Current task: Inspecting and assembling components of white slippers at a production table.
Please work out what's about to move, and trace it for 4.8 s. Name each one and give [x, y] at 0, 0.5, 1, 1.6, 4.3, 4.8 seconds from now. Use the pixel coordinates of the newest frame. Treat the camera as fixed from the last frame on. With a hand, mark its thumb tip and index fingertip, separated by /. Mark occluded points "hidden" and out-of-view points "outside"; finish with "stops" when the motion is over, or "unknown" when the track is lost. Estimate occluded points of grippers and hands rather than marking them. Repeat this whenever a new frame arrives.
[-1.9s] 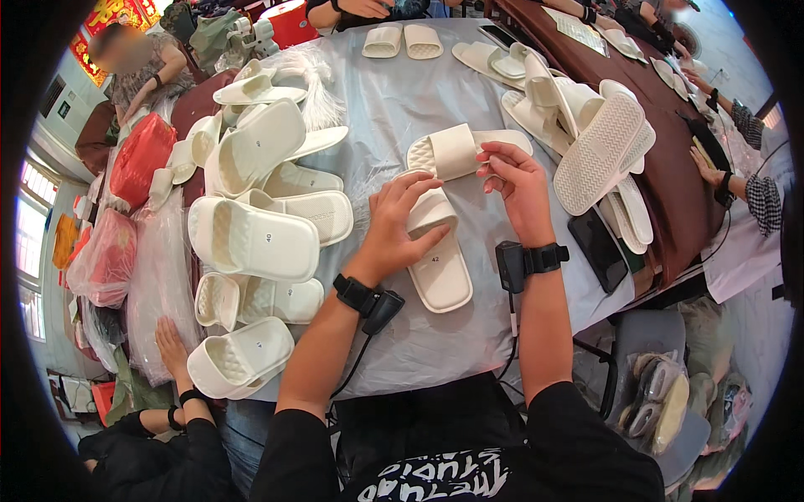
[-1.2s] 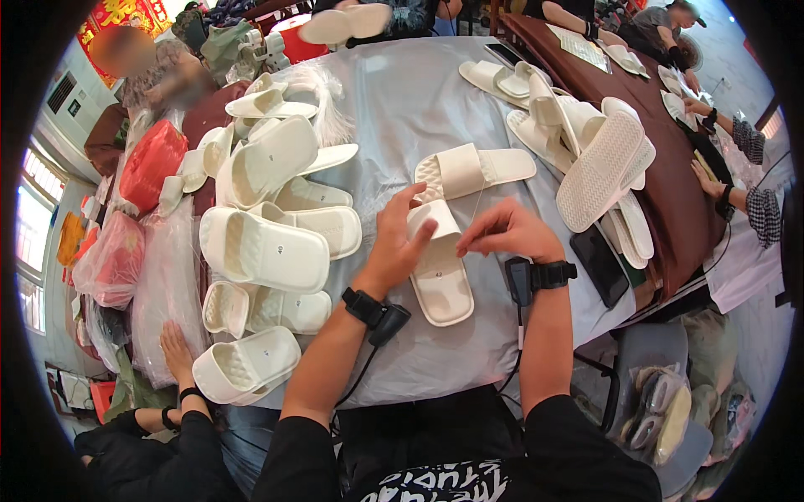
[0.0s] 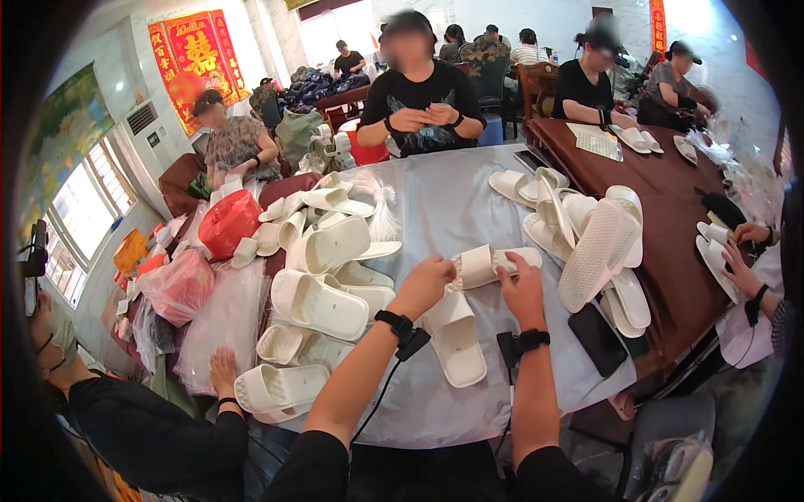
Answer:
white slipper marked 42: [451, 330] [455, 335] [440, 369] stops
white slipper: [492, 265] [488, 285] [480, 312] [480, 351] stops
left hand: [448, 279]/[451, 275] [449, 265]/[454, 262] [440, 261]/[443, 249] [456, 286]/[462, 268] unknown
right hand: [502, 268]/[510, 256] [479, 275]/[480, 263] [480, 281]/[481, 263] [451, 311]/[449, 305] [470, 293]/[461, 303] [461, 301]/[459, 314]

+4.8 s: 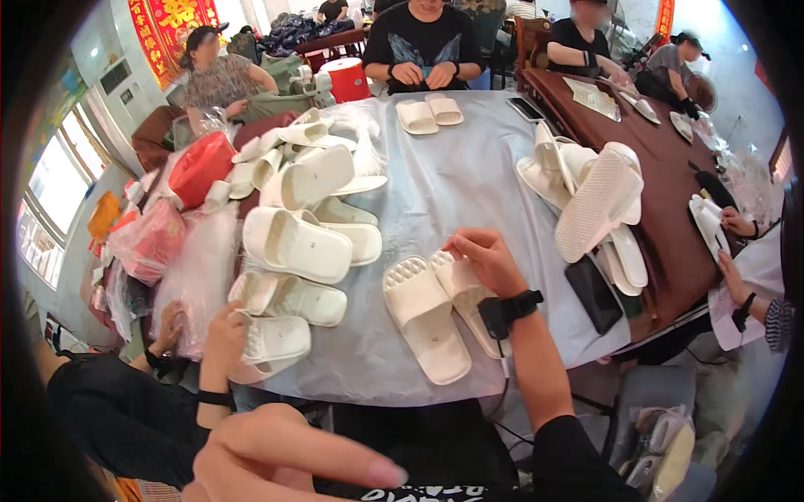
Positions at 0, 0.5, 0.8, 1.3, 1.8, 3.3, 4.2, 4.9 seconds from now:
thin clear plastic loop fastener: hidden hidden hidden [450, 234] [449, 217] [457, 227] stops
right hand: [456, 239]/[453, 254] [456, 238]/[448, 250] [462, 234]/[450, 244] [461, 229]/[453, 233] [452, 223]/[451, 235] [464, 232]/[467, 230] [466, 222]/[469, 218] [463, 232]/[463, 228]

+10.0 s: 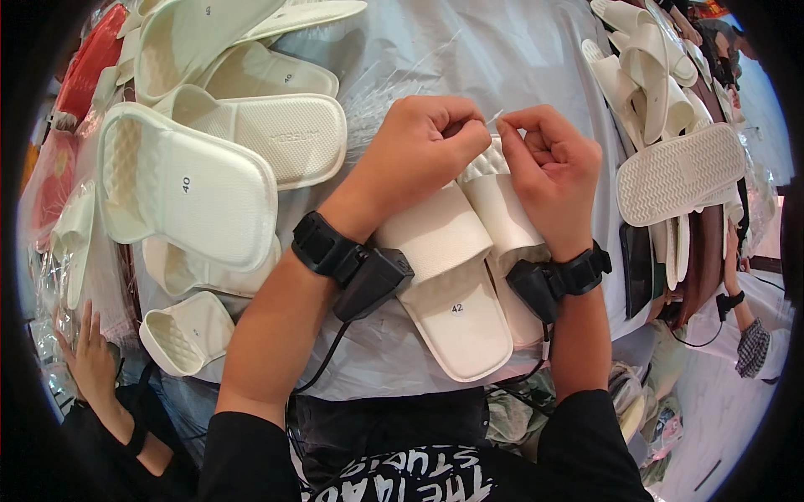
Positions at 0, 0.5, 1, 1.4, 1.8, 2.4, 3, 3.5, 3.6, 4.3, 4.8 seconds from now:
thin clear plastic loop fastener: [494, 119] [495, 119] [492, 121] [489, 122] [486, 127] [496, 125] [487, 126] [504, 120] [497, 127] [490, 134] [491, 139]
left hand: [476, 135]/[473, 145] [481, 131]/[478, 147] [479, 135]/[478, 150] [473, 136]/[473, 149] [472, 141]/[470, 153] [478, 137]/[478, 154] [474, 138]/[471, 150] [486, 119]/[504, 112] [487, 125]/[503, 114] [480, 134]/[482, 127] [478, 143]/[478, 136]

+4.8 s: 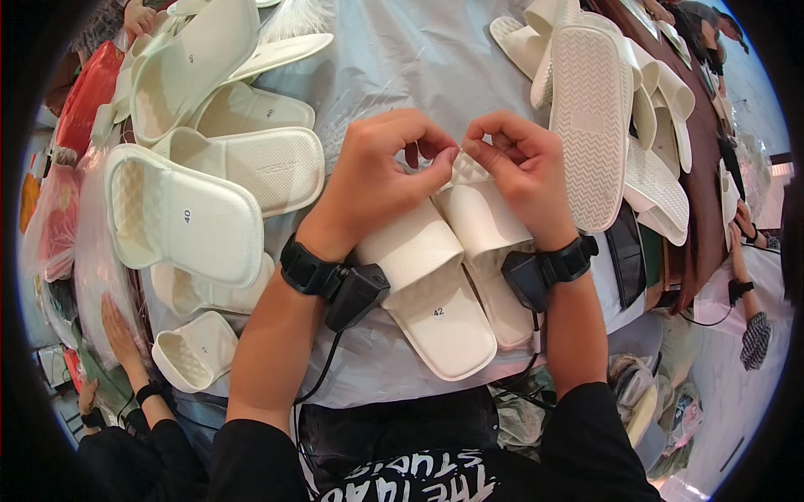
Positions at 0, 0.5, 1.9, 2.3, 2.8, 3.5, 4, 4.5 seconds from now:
left hand: [446, 154]/[446, 148] [448, 159]/[449, 151] [465, 155]/[456, 98] [462, 151]/[457, 98] [459, 154]/[454, 97] [467, 162]/[480, 127] [456, 162]/[473, 130] [459, 159]/[472, 132]
right hand: [470, 149]/[472, 143] [471, 150]/[472, 148] [484, 141]/[489, 143] [487, 146]/[498, 152] [478, 137]/[484, 135] [485, 153]/[497, 155] [482, 135]/[487, 132] [476, 140]/[481, 138]

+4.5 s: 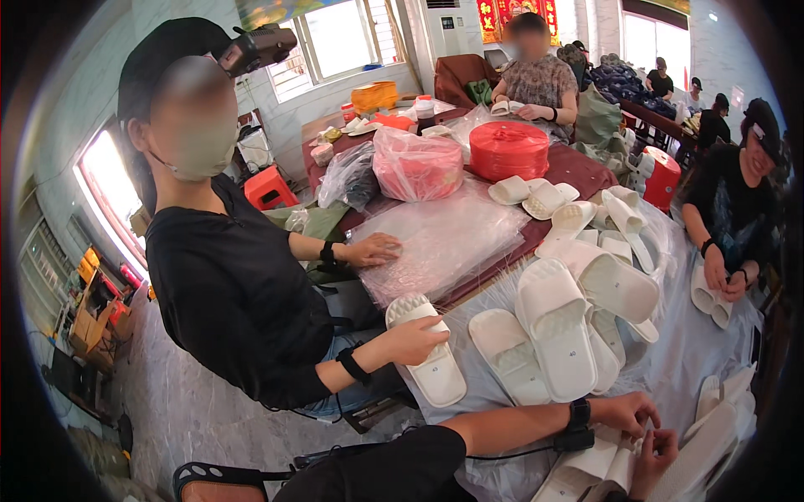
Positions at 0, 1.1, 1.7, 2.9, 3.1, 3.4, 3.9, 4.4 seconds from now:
left hand: [639, 435]/[653, 428] [632, 431]/[633, 430] [636, 425]/[634, 426] [641, 422]/[643, 422] [640, 425]/[644, 424] stops

